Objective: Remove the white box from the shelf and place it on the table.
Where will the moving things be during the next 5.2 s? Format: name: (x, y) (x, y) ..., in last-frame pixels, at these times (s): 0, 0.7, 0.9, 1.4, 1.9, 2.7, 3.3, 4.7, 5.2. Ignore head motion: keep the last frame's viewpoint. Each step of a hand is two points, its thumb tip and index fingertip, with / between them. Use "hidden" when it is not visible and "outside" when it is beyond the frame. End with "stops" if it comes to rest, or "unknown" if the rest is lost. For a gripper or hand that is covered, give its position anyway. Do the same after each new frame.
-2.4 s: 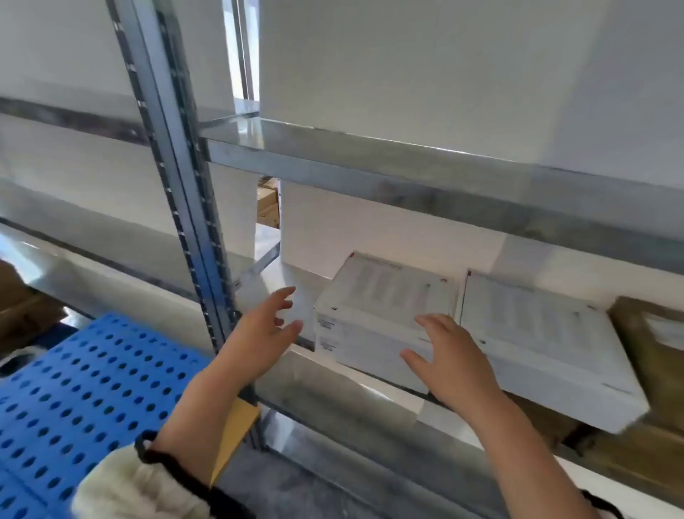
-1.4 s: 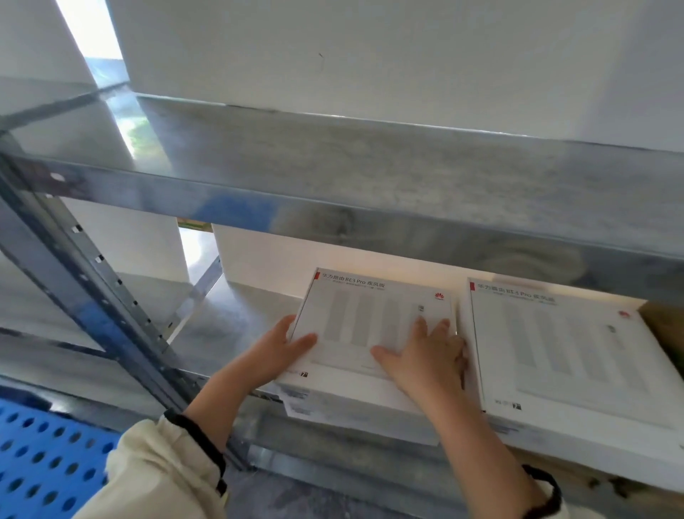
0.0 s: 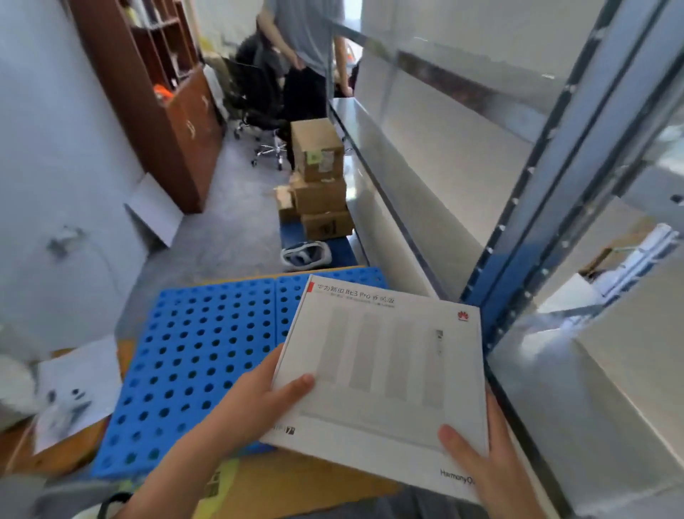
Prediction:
white Huawei router box: (383, 377) (174, 292) (184, 295) (191, 306) stops
left hand: (310, 375)/(307, 347) (128, 298)/(127, 296) (138, 302)/(140, 298) (149, 317)/(147, 314) (151, 317)/(148, 315) (232, 280)/(224, 239) (491, 404)/(533, 349) outside/(668, 495) (681, 491)/(678, 444)
right hand: (433, 425)/(472, 374) (209, 297)/(220, 286) (215, 302)/(228, 292) (218, 311)/(231, 300) (218, 313)/(229, 303) (278, 308)/(316, 261) outside outside outside

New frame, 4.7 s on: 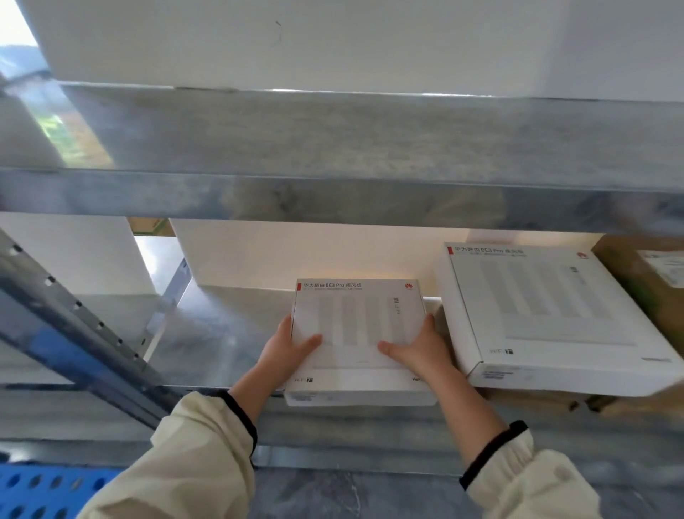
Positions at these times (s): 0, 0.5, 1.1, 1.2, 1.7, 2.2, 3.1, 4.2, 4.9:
white Huawei router box: (359, 338) (334, 325) (234, 404) (235, 406) outside outside outside outside outside
left hand: (320, 335)/(301, 318) (290, 323)/(271, 298) (164, 461)/(117, 432) (170, 468)/(109, 442) outside unknown
right hand: (375, 345)/(423, 314) (352, 332)/(401, 292) (252, 410)/(303, 328) (258, 416)/(304, 336) outside/(148, 495) outside outside outside outside

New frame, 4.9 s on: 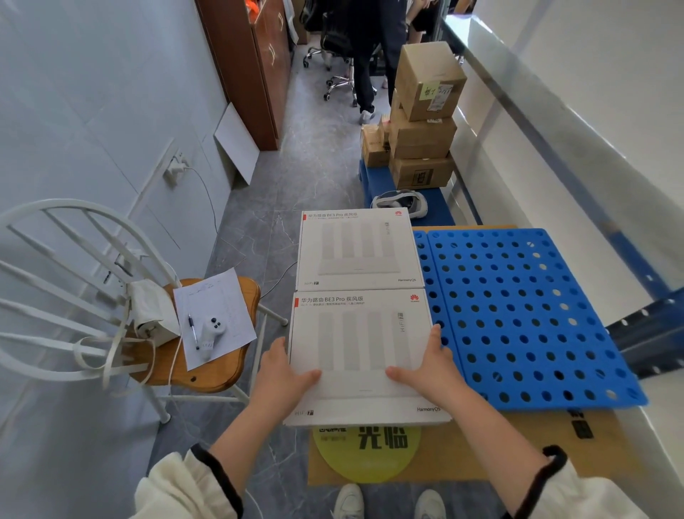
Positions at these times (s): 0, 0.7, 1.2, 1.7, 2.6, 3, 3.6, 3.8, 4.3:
white Huawei router box: (363, 353) (390, 325) stops
white Huawei router box: hidden outside outside outside outside outside (596, 329) (556, 280) (493, 243)
left hand: (320, 369)/(289, 337) outside outside unknown
right hand: (384, 368)/(440, 319) outside unknown

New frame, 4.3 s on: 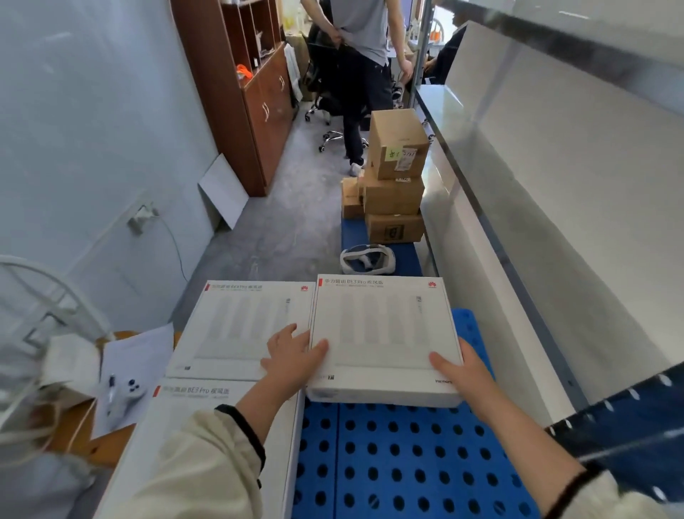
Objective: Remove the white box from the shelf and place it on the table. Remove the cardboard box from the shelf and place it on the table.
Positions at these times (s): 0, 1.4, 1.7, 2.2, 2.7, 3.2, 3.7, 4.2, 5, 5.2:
left hand: (323, 337)/(311, 332) (321, 343)/(306, 321) (322, 343)/(308, 322) (390, 343)/(381, 300) (480, 432)/(492, 364) outside unknown
right hand: (427, 353)/(433, 334) (413, 353)/(421, 335) (415, 351)/(423, 340) (443, 375)/(473, 320) (600, 514)/(655, 452) unknown

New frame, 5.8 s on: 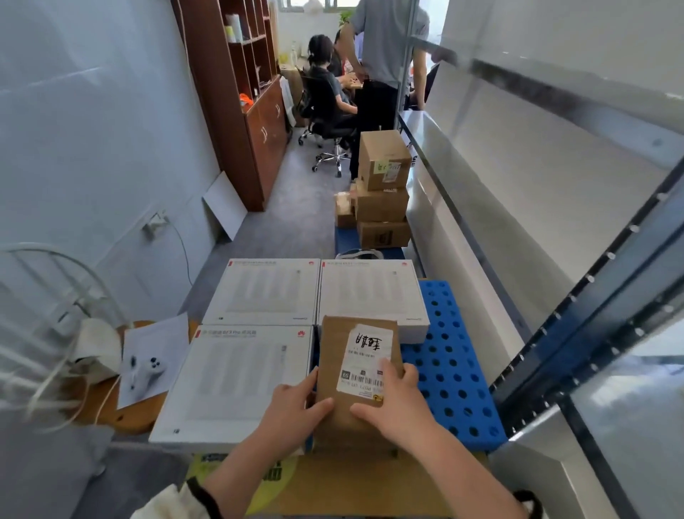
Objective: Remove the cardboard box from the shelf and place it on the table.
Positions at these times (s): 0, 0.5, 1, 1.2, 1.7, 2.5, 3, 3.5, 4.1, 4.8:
left hand: (334, 392)/(331, 361) (321, 395)/(311, 366) (317, 395)/(308, 363) (317, 395)/(308, 362) (360, 371)/(345, 324) unknown
right hand: (350, 402)/(379, 350) (347, 410)/(371, 356) (344, 408)/(368, 356) (344, 407)/(369, 356) (396, 391)/(425, 355) unknown

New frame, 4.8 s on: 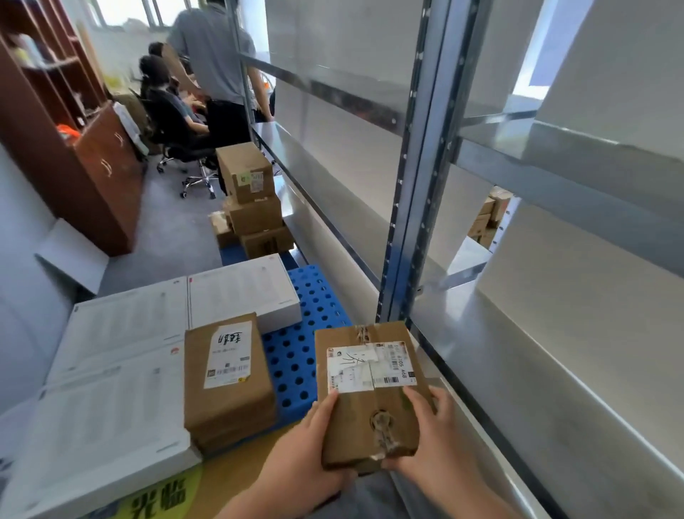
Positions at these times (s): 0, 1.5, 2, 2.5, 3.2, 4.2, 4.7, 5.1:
cardboard box with crumpled tape: (370, 391) (336, 341) (321, 339) (316, 339) (316, 339) hidden hidden hidden
left hand: (362, 470)/(338, 381) (314, 340)/(285, 313) (310, 350)/(292, 316) (305, 347)/(288, 315) (307, 333)/(287, 299) outside unknown
right hand: (367, 458)/(401, 378) (366, 331)/(361, 319) (353, 324)/(351, 308) (350, 326)/(347, 309) (349, 314)/(357, 288) outside unknown

